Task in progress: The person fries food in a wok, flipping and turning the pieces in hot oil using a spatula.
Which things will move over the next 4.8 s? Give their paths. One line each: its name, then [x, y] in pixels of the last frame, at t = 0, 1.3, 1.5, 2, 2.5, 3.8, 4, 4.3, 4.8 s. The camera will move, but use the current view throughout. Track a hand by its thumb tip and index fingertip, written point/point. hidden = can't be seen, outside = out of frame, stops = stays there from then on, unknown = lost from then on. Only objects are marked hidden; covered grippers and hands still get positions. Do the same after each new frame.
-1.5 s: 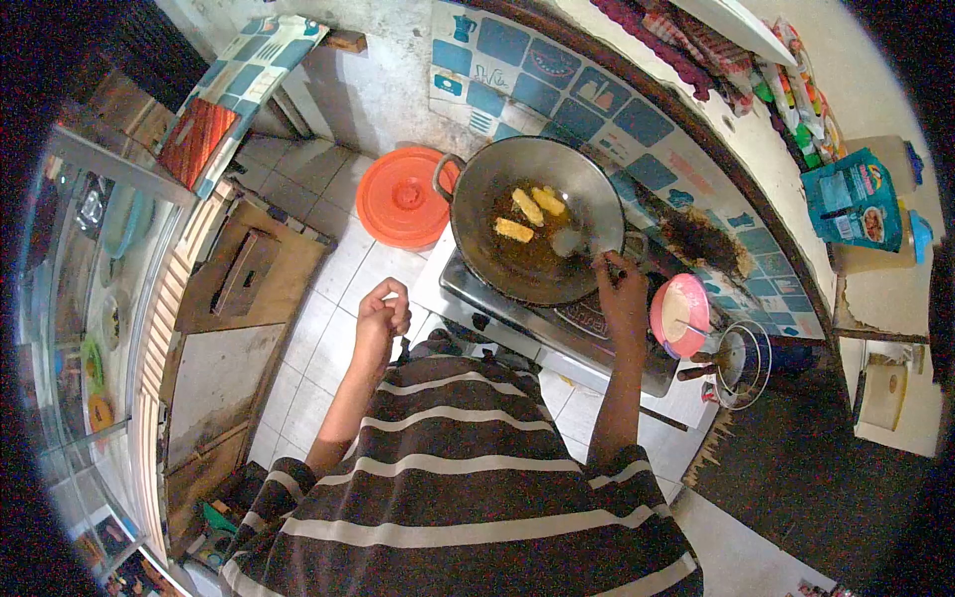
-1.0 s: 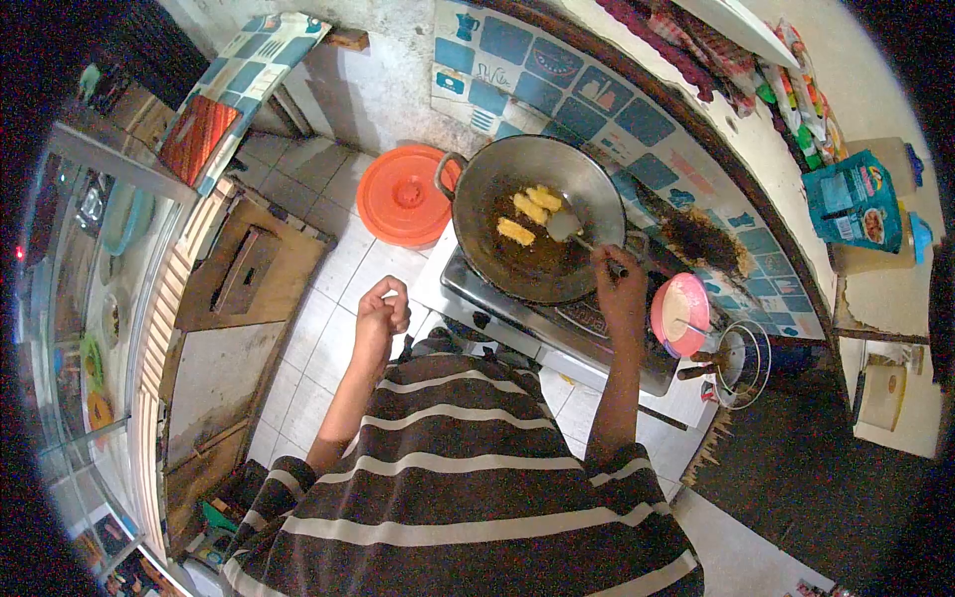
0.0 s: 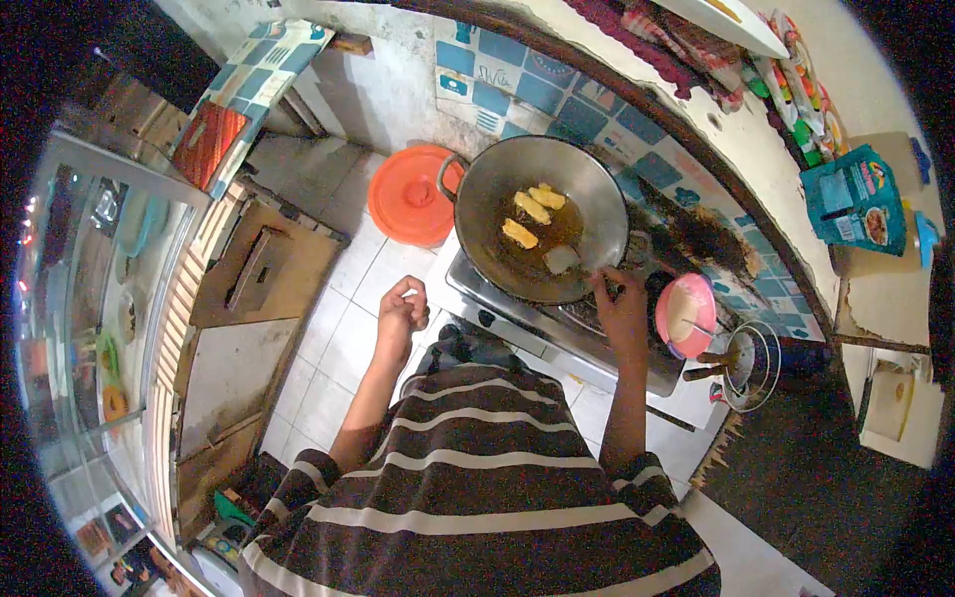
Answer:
metal spatula: [582, 270] [610, 253] [613, 268] [604, 255] [604, 252] [593, 257] [596, 250] [592, 258] [589, 256]
golden battered fritter: [519, 234] [519, 234] [519, 234] [519, 234] [533, 245] [597, 250] stops
left hand: [417, 306]/[422, 297] [463, 335]/[469, 322] [463, 331]/[471, 320] [451, 327]/[458, 323] [452, 334]/[457, 320] [450, 322]/[456, 314] stops
right hand: [593, 275]/[596, 276] [622, 270]/[622, 267] [619, 273]/[619, 271] [613, 264]/[613, 264] [612, 259]/[612, 260] [610, 257]/[609, 264] [615, 254]/[611, 258] [605, 255]/[606, 260] [601, 251]/[601, 253]

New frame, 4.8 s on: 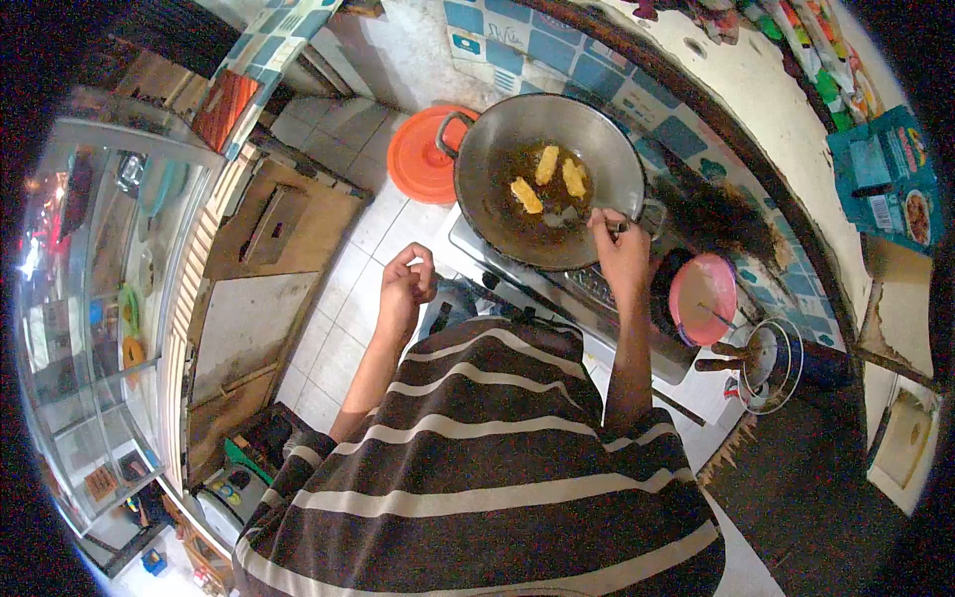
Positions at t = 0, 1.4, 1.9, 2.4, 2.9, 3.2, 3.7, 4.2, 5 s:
metal spatula: [583, 219] [583, 216] [583, 215] [586, 204] [585, 182] [592, 191] [579, 191] [577, 175] [572, 188]
golden battered fritter: [573, 178] [574, 179] [578, 185] [574, 207] [575, 194] stops
left hand: [424, 282]/[428, 266] [425, 282]/[429, 267] [423, 283]/[428, 268] [420, 284]/[427, 269] [419, 265]/[428, 266] [421, 278]/[425, 266] [422, 279]/[426, 263] [421, 272]/[427, 262] [414, 261]/[425, 264]
right hand: [595, 214]/[598, 217] [600, 216]/[600, 224] [594, 218]/[596, 225] [594, 199]/[595, 203] [600, 186]/[601, 190] [604, 193]/[607, 200] [591, 191]/[594, 193] [594, 178]/[594, 183] [592, 184]/[589, 196]

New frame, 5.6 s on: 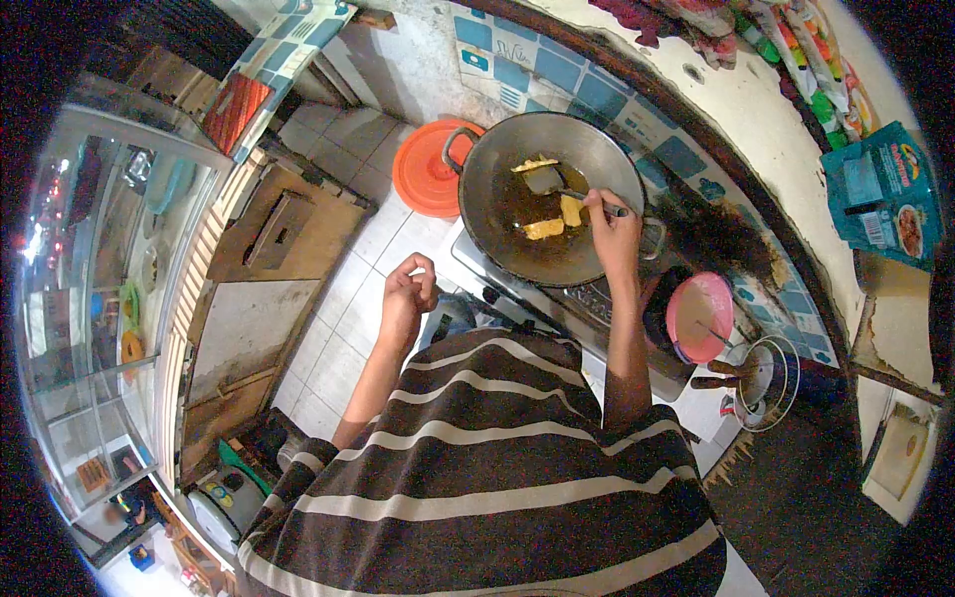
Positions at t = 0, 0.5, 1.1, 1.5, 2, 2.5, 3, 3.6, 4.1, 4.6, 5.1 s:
metal spatula: [571, 193] [574, 188] [589, 204] [609, 216] [599, 207] [592, 212] [593, 232] [592, 236] [582, 246] stops
golden battered fritter: [534, 166] [537, 160] [541, 187] stops
golden battered fritter: [570, 209] [570, 209] [567, 205] [569, 186] [576, 201] [577, 205] [575, 191] [582, 201] [575, 197] stops
left hand: [420, 273]/[429, 275] [425, 281]/[430, 273] [420, 289]/[424, 274] [428, 286]/[435, 271] [427, 287]/[432, 273] [425, 284]/[432, 272] [428, 288]/[435, 273] [434, 281]/[442, 273] [435, 291]/[443, 274] stops
right hand: [595, 194]/[591, 208] [592, 188]/[594, 191] [607, 211]/[605, 213] [625, 236]/[619, 235] [609, 232]/[608, 228] [601, 229]/[601, 229] [610, 251]/[606, 248] [611, 254]/[604, 258] [601, 265]/[593, 261] [589, 276]/[593, 273] [584, 287]/[588, 279]

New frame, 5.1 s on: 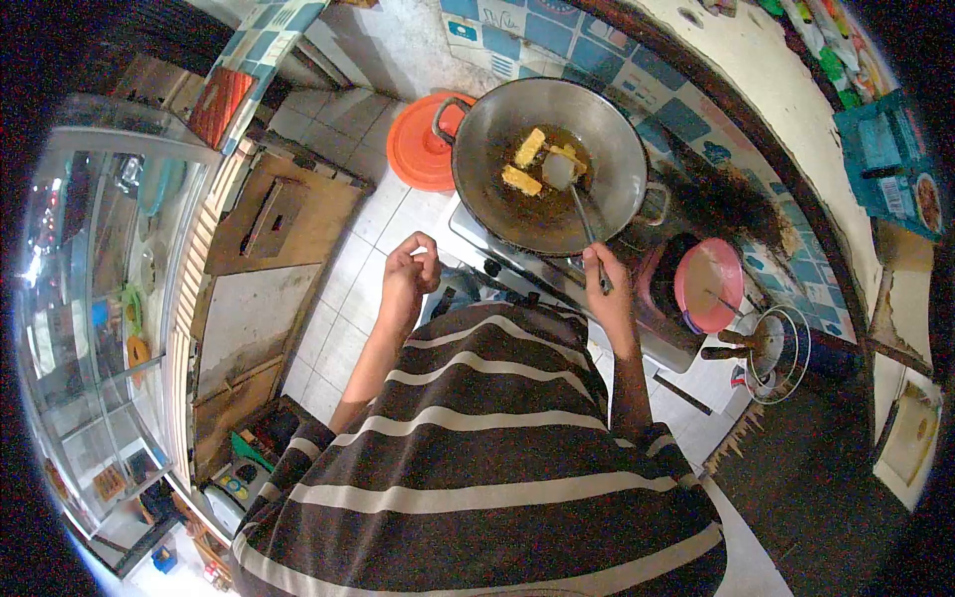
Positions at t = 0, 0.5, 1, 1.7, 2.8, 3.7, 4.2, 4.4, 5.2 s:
metal spatula: [580, 210] [581, 213] [572, 214] [578, 222] [559, 208] [569, 218] stops
right hand: [586, 255]/[590, 247] [584, 256]/[589, 248] [572, 254]/[576, 245] [597, 249]/[588, 263] [596, 245]/[588, 242] [606, 321]/[614, 318] [562, 343]/[565, 344] [557, 334]/[559, 336] [633, 291]/[624, 290]

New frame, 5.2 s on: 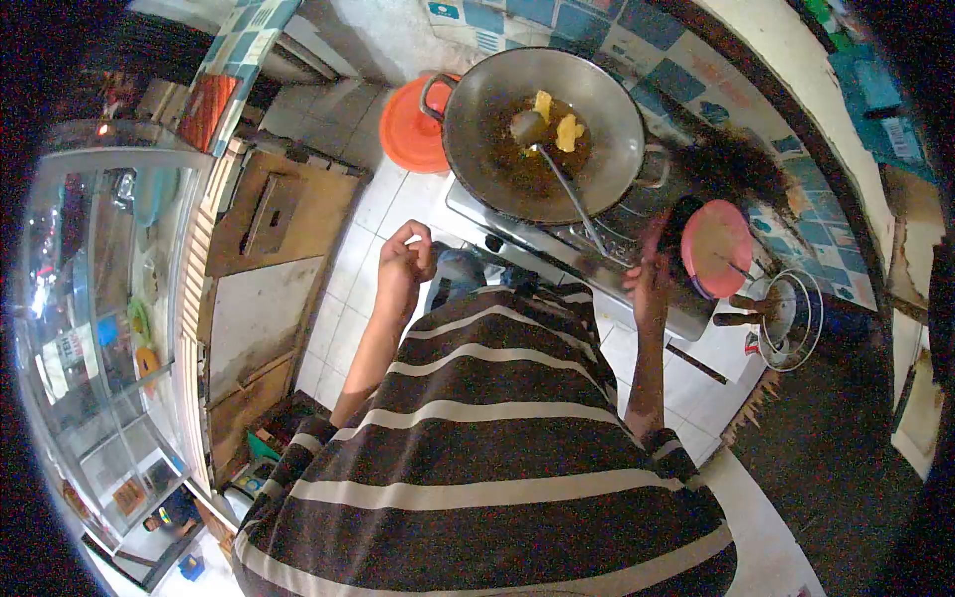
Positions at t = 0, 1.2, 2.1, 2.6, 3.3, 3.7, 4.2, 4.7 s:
metal spatula: [566, 184] [574, 175] [586, 215] [592, 172] [569, 164] [571, 171] stops
golden battered fritter: [531, 151] [466, 138] [371, 160] stops
golden battered fritter: [542, 107] [503, 113] [499, 119] [499, 119] [460, 111] [425, 112] stops
golden battered fritter: [569, 133] [542, 138] [553, 133] [553, 133] [484, 132] [393, 137] stops
left hand: [423, 254]/[426, 243] [379, 204]/[397, 220] [388, 217]/[392, 207] [382, 215]/[385, 202] [386, 208]/[388, 189] [389, 207]/[393, 187] [386, 213]/[391, 195] [386, 214]/[390, 197]
right hand: [640, 257]/[630, 257] [595, 245]/[607, 231] [590, 272]/[604, 249] [596, 220]/[608, 204] [582, 225]/[593, 210] [590, 232]/[596, 216] stops

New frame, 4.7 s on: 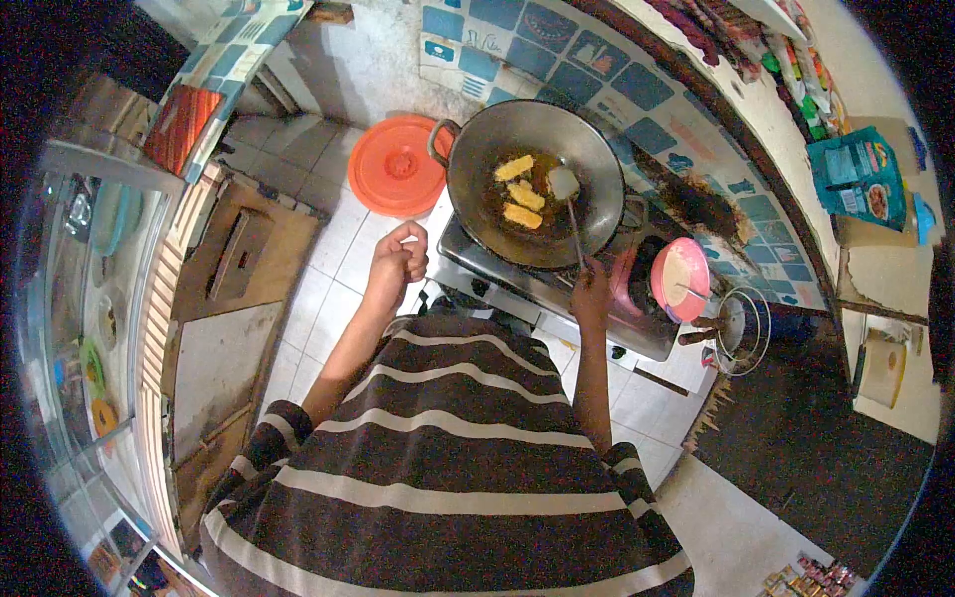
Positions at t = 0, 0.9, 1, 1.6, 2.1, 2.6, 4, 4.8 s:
metal spatula: [573, 221] [566, 217] [569, 215] [570, 226] [555, 226] [554, 223] [596, 211] [569, 220]
golden battered fritter: [522, 216] [522, 216] [522, 216] [522, 216] [496, 203] [507, 201] [500, 187] [500, 187]
golden battered fritter: [513, 169] [513, 169] [513, 169] [513, 169] [517, 169] [518, 164] [545, 173] [534, 177]
golden battered fritter: [525, 196] [525, 196] [525, 196] [525, 196] [505, 187] [507, 187] [514, 172] [514, 172]

